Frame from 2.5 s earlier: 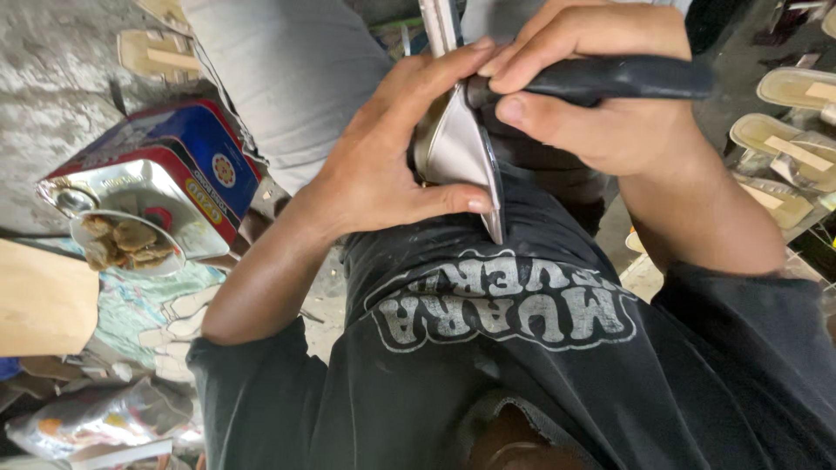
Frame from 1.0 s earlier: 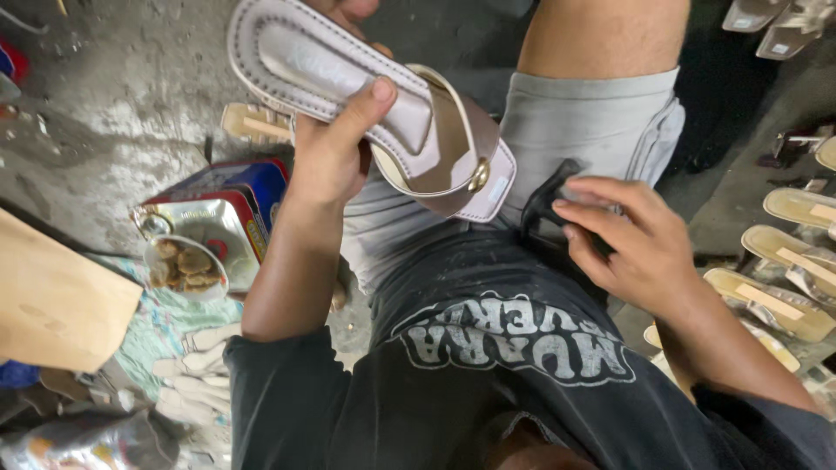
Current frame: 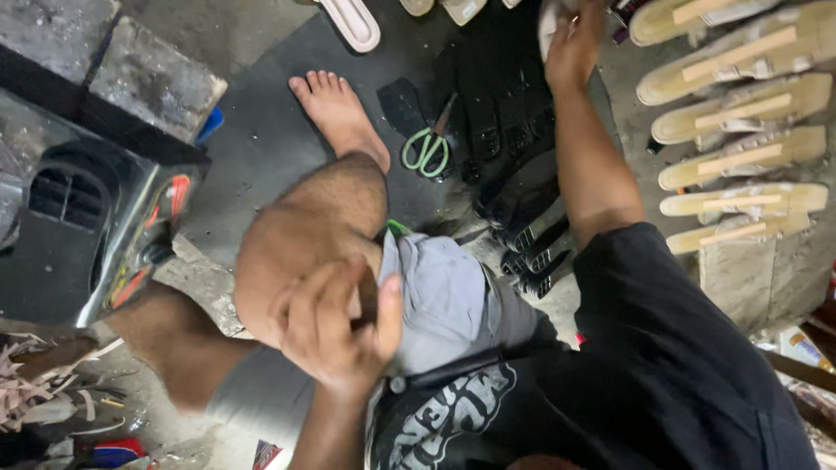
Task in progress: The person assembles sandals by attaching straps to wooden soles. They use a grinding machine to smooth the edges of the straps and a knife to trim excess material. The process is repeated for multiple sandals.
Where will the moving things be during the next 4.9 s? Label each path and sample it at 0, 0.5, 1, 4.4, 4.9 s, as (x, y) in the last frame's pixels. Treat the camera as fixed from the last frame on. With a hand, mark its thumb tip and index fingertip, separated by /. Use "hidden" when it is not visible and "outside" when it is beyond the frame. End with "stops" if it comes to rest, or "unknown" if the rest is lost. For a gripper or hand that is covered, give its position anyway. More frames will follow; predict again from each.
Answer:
pink sandal with gold buckle: (550, 26) outside outside stops
left hand: (390, 273)/(353, 265) (398, 246)/(376, 239) (407, 258)/(388, 248) (71, 346)/outside outside

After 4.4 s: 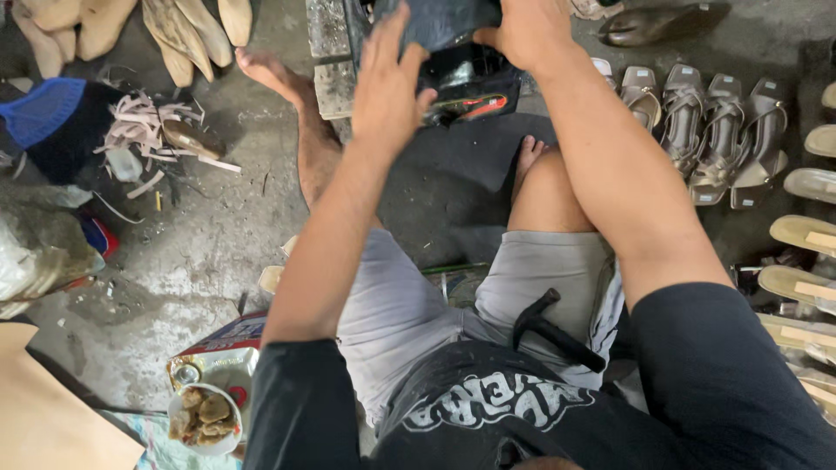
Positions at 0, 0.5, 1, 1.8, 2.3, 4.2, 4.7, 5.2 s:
black rubber sole: (447, 23) (434, 28) (468, 109) (527, 249) (556, 246) (595, 298) (528, 276) (643, 253)
strappy sandal with tan underside: (272, 278) (272, 278) (272, 278) (275, 299) (258, 218) hidden (487, 267) (495, 295)
left hand: (431, 99)/(421, 51) (416, 57)/(397, 43) (446, 143)/(425, 119) (321, 287)/(302, 296) (294, 257)/(273, 259) (464, 178)/(458, 158) (474, 222)/(479, 200) (457, 268)/(486, 262)

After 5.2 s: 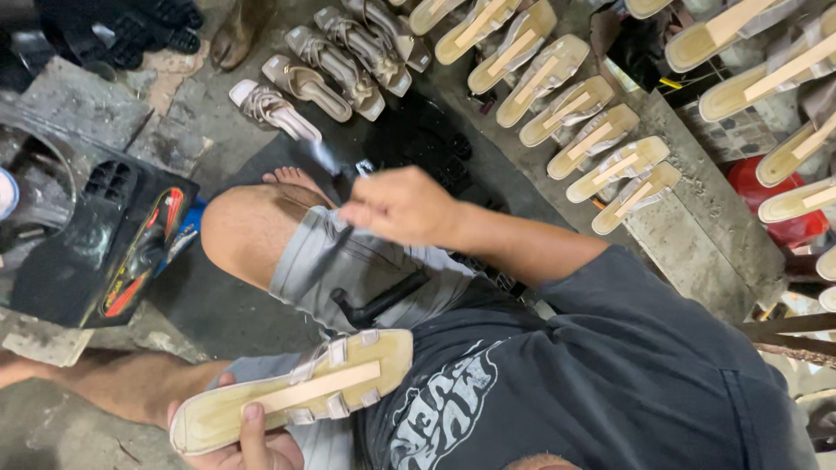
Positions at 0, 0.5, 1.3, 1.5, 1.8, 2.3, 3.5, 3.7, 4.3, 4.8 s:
black rubber sole: (342, 209) (387, 183) (344, 339) (342, 337) (342, 340) (357, 351) (334, 263) (341, 267) (321, 260) (323, 313)
strappy sandal with tan underside: (294, 394) (308, 348) (262, 433) (285, 408) (282, 416) (273, 391) (270, 286) (275, 299) (268, 314) (262, 356)
left hand: (254, 411)/(243, 410) (273, 369)/(217, 347) (226, 452)/(195, 398) (227, 450)/(201, 390) (219, 464)/(190, 405) (243, 420)/(218, 380) (297, 395)/(253, 378) (365, 385)/(325, 355) (333, 342)/(336, 336) (301, 381)/(234, 367)
right hand: (346, 219)/(367, 212) (340, 234)/(303, 186) (301, 347)/(301, 339) (296, 348)/(299, 340) (298, 349)/(301, 338) (313, 353)/(312, 338) (341, 244)/(328, 211) (306, 268)/(265, 244) (265, 297)/(233, 273) (289, 332)/(264, 322)

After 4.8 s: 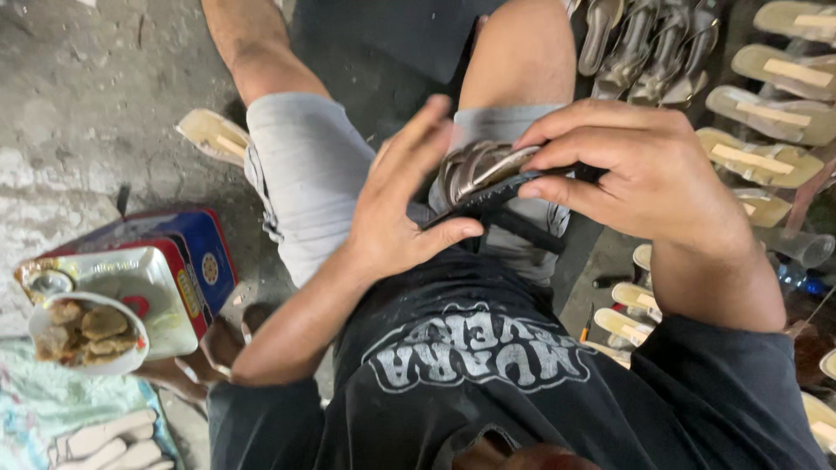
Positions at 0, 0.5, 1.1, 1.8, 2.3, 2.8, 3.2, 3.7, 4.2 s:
black rubber sole: (494, 198) (478, 178) (472, 170) (451, 165) (494, 140) (487, 135) (502, 143) (514, 129) (651, 165)
strappy sandal with tan underside: (486, 172) (468, 141) (459, 148) (437, 201) (492, 155) (484, 153) (498, 158) (518, 142) (634, 182)
left hand: (474, 223)/(448, 147) (453, 160)/(445, 149) (450, 125)/(447, 95) (370, 107)/(347, 86) (494, 169)/(494, 125) (521, 158)/(526, 147) (517, 164)/(518, 150) (515, 149)/(517, 134) (607, 265)/(615, 205)
right hand: (532, 188)/(539, 159) (518, 151)/(536, 133) (512, 138)/(522, 125) (532, 211)/(548, 142) (533, 165)/(540, 145) (537, 167)/(555, 141) (558, 181)/(569, 144) (606, 174)/(606, 127) (635, 271)/(653, 205)

